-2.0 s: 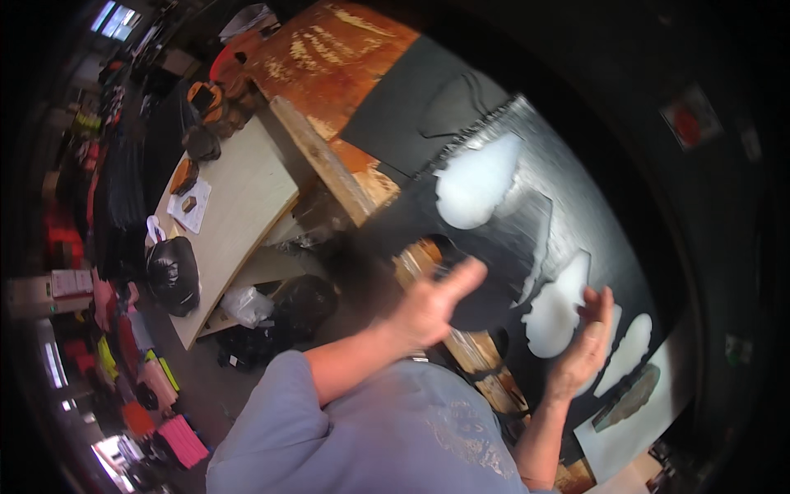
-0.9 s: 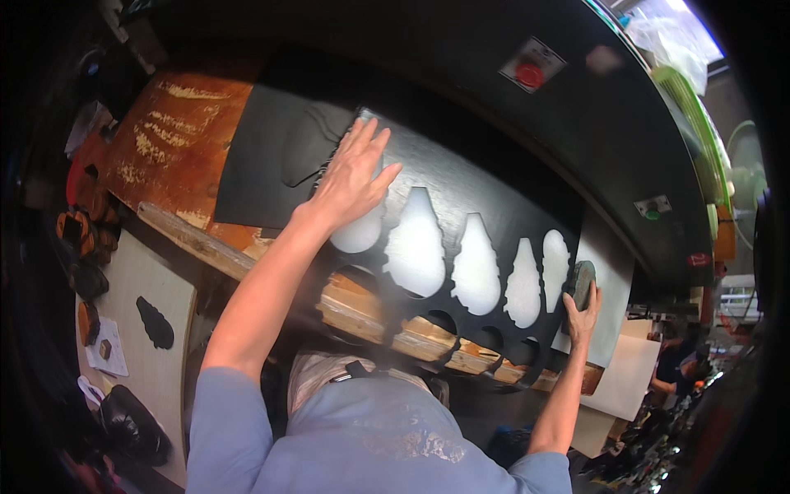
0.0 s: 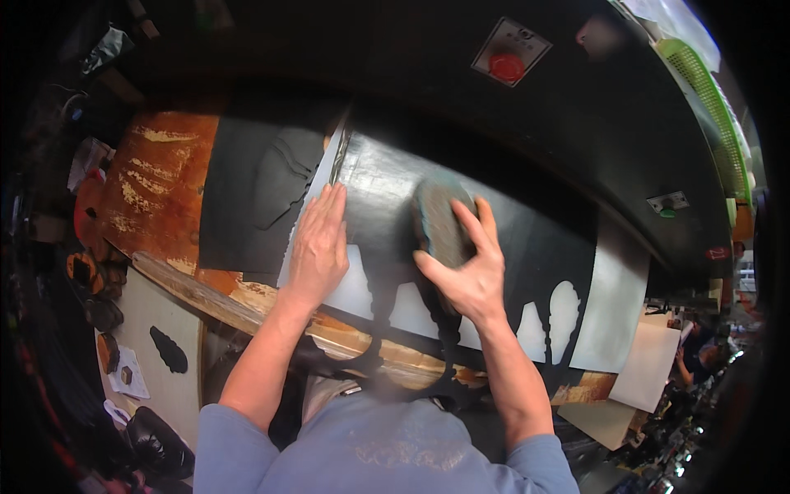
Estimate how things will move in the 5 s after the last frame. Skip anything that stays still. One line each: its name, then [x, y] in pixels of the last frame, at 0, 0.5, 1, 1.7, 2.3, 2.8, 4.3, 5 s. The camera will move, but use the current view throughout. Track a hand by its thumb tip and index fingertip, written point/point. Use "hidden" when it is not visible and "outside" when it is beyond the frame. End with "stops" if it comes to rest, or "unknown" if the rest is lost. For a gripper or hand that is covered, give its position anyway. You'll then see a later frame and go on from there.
sole-shaped metal cutting die: [444, 232] [395, 201] [370, 217] [370, 217] [370, 217] [370, 217] [370, 217] hidden
large black rubber sheet: [475, 235] [458, 236] [455, 251] [457, 279] [431, 273] [438, 258] [460, 273] [454, 304]
left hand: [338, 222]/[343, 182] [341, 228]/[339, 186] [356, 336]/[352, 334] [357, 292]/[343, 290] [360, 292]/[344, 305] [352, 325]/[337, 335] [373, 317]/[374, 317] [397, 322]/[392, 320]
right hand: [422, 261]/[454, 207] [365, 229]/[399, 183] [423, 300]/[443, 276] [579, 319]/[564, 323] [492, 334]/[500, 343] [434, 301]/[462, 265] [611, 285]/[610, 284] [530, 330]/[528, 337]

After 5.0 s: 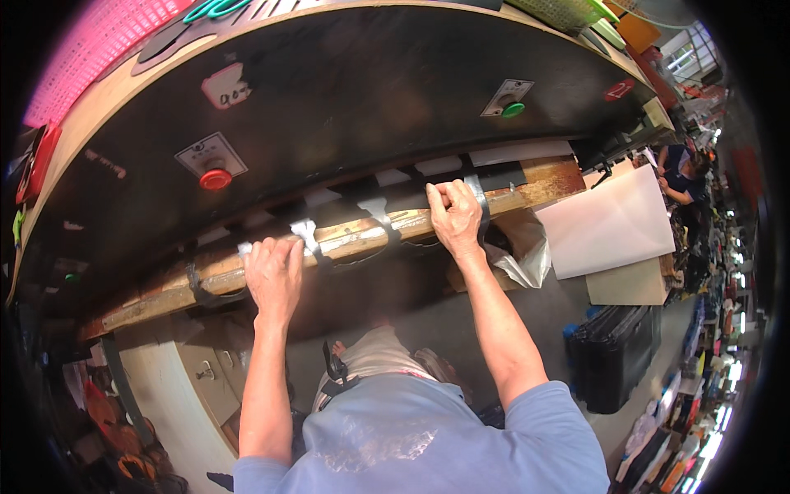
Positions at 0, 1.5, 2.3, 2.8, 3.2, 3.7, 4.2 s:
sole-shaped metal cutting die: hidden [374, 224] hidden hidden hidden [363, 290] [433, 262]
large black rubber sheet: [346, 210] [335, 227] [356, 248] [359, 264] [354, 264] [366, 295] [362, 296]
left hand: [298, 246]/[293, 248] [271, 265]/[266, 242] [328, 320]/[320, 324] [315, 301]/[305, 303] [320, 306]/[311, 306] [329, 331]/[324, 310] [348, 333]/[338, 307]
right hand: [432, 187]/[437, 195] [356, 260]/[364, 223] [521, 148]/[519, 148] [447, 243]/[450, 246] [453, 249]/[454, 250] [347, 314]/[362, 265] [415, 281]/[433, 244]

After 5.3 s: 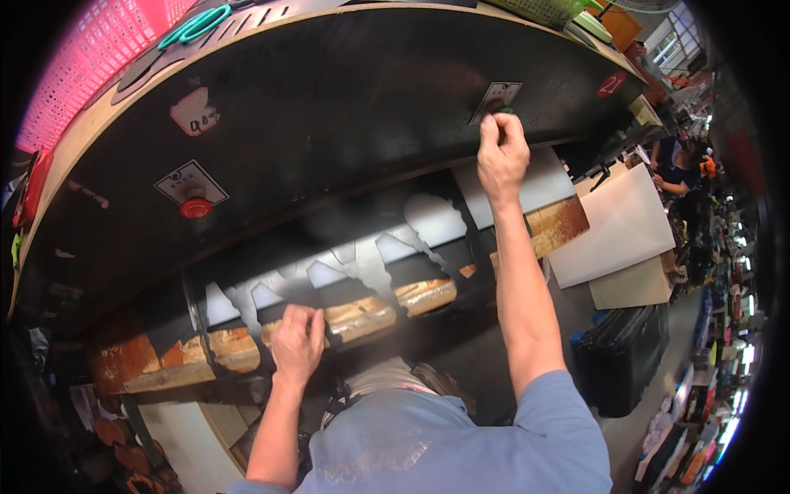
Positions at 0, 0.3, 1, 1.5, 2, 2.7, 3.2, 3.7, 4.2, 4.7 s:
sole-shaped metal cutting die: hidden hidden hidden [422, 270] [446, 275] [489, 294] stops
large black rubber sheet: [327, 241] [345, 253] [331, 256] [327, 318] [325, 320] [318, 332] [320, 330] [320, 330] [330, 332] [345, 332]
stack of black rubber soles: [253, 364] [253, 364] [253, 364] [253, 364] [253, 364] [260, 369] [282, 288] [372, 200] [315, 349] [411, 258]
left hand: [320, 315]/[311, 317] [314, 297]/[303, 299] [324, 306]/[315, 310] [368, 407]/[360, 404] [301, 419]/[274, 397] [282, 420]/[296, 424] [288, 437]/[290, 427] [309, 418]/[321, 407] [324, 405]/[339, 406] [354, 430]/[368, 418]
right hand: [490, 120]/[494, 127] [476, 203]/[475, 213] [440, 244]/[447, 251] [404, 267]/[434, 223] [439, 286]/[453, 241] [310, 411]/[284, 379] [322, 272]/[326, 291] [417, 203]/[405, 210] [357, 389]/[338, 367] [428, 277]/[427, 262]

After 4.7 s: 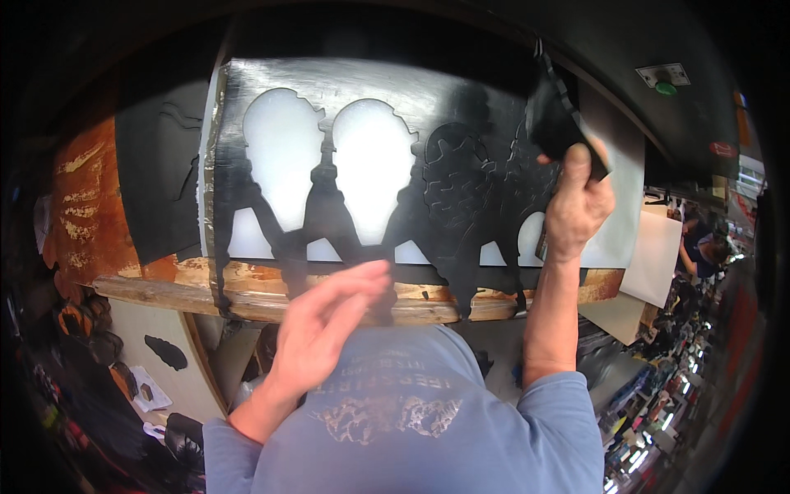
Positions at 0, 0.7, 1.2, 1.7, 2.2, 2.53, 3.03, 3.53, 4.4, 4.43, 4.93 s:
large black rubber sheet: [413, 154] [423, 154] [432, 138] [421, 133] [414, 118] [409, 99] [409, 99] [409, 99] [409, 99] [409, 99] [429, 102]
stack of black rubber soles: [558, 114] [458, 181] [580, 143] [528, 158] [539, 151] [642, 147] [291, 177] [168, 357] stops
left hand: [361, 297]/[383, 286] [413, 256]/[434, 274] [408, 286]/[416, 282] [497, 204]/[495, 209] [500, 205]/[499, 210] [491, 183]/[488, 177] [278, 218]/[287, 202] [160, 371]/[157, 362] [151, 347]/[148, 334] [147, 343]/[146, 332] [306, 78]/[291, 45]
right hand: [555, 149]/[558, 133] [449, 261]/[459, 218] [619, 176]/[604, 168] [511, 218]/[522, 186] [553, 176]/[554, 172] [652, 171]/[640, 163] [470, 212]/[466, 186] [497, 158]/[493, 146] [509, 171]/[509, 161] [523, 171]/[527, 159] [557, 203]/[593, 172]

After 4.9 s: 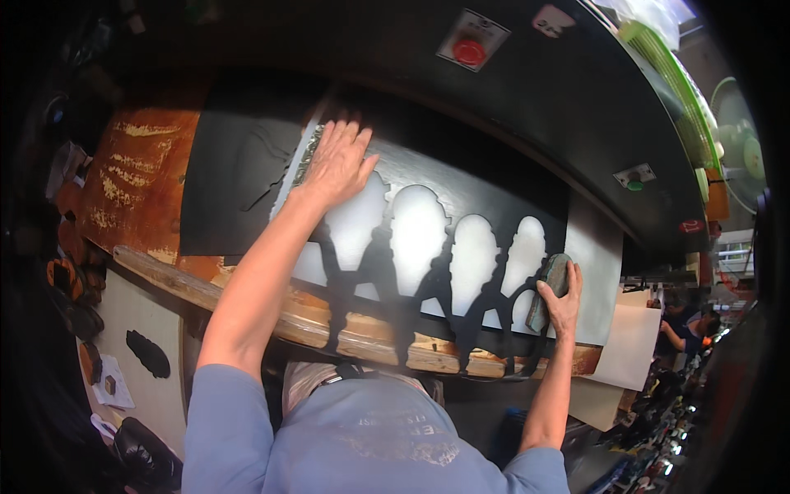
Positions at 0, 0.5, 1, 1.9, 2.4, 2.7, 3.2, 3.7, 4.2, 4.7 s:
sole-shaped metal cutting die: [549, 293] [561, 308] [395, 213] [399, 210] [385, 205] [367, 204] [351, 203] hidden hidden hidden
large black rubber sheet: [451, 198] [441, 215] [437, 224] [437, 227] [436, 221] [442, 231] [442, 247] [439, 266] [426, 275] [420, 252]
left hand: [372, 158]/[366, 128] [352, 230]/[349, 193] [316, 221]/[320, 191] [318, 224]/[324, 193] [325, 228]/[330, 195] [320, 228]/[325, 196] [355, 332]/[359, 316] [354, 301]/[351, 292] [361, 303]/[360, 298] [366, 315]/[366, 308]
right hand: [539, 287]/[570, 262] [548, 305]/[576, 278] [426, 258]/[403, 202] [428, 243]/[381, 229] [377, 268]/[385, 213] [367, 264]/[372, 208] [430, 253]/[469, 221] [608, 283]/[599, 284] [508, 310]/[506, 318] [467, 293]/[472, 289]

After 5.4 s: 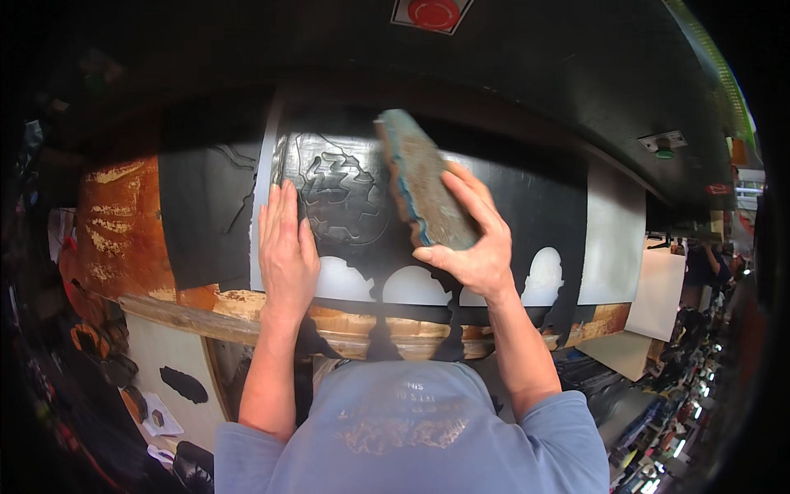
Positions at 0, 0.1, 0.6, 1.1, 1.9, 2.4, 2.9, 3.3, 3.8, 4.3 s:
sole-shaped metal cutting die: [423, 183] [432, 197] [424, 202] hidden hidden [404, 200] [490, 215] [490, 215] hidden hidden
large black rubber sheet: [432, 222] [430, 219] [454, 217] [446, 241] [438, 239] [448, 218] [448, 218] [460, 223] [443, 251] [440, 265]
left hand: [300, 225]/[289, 186] [301, 225]/[292, 185] [376, 325]/[379, 320] [379, 308]/[378, 312] [416, 326]/[413, 325] [364, 226]/[367, 188] [366, 233]/[371, 200] [393, 332]/[395, 336] [382, 308]/[381, 312] [432, 308]/[425, 292]
right hand: [407, 249]/[436, 170] [414, 254]/[445, 186] [417, 249]/[444, 184] [628, 235]/[620, 235] [521, 281]/[517, 286] [393, 242]/[424, 185] [467, 262]/[502, 213] [470, 253]/[507, 211] [622, 256]/[620, 254] [523, 289]/[526, 297]

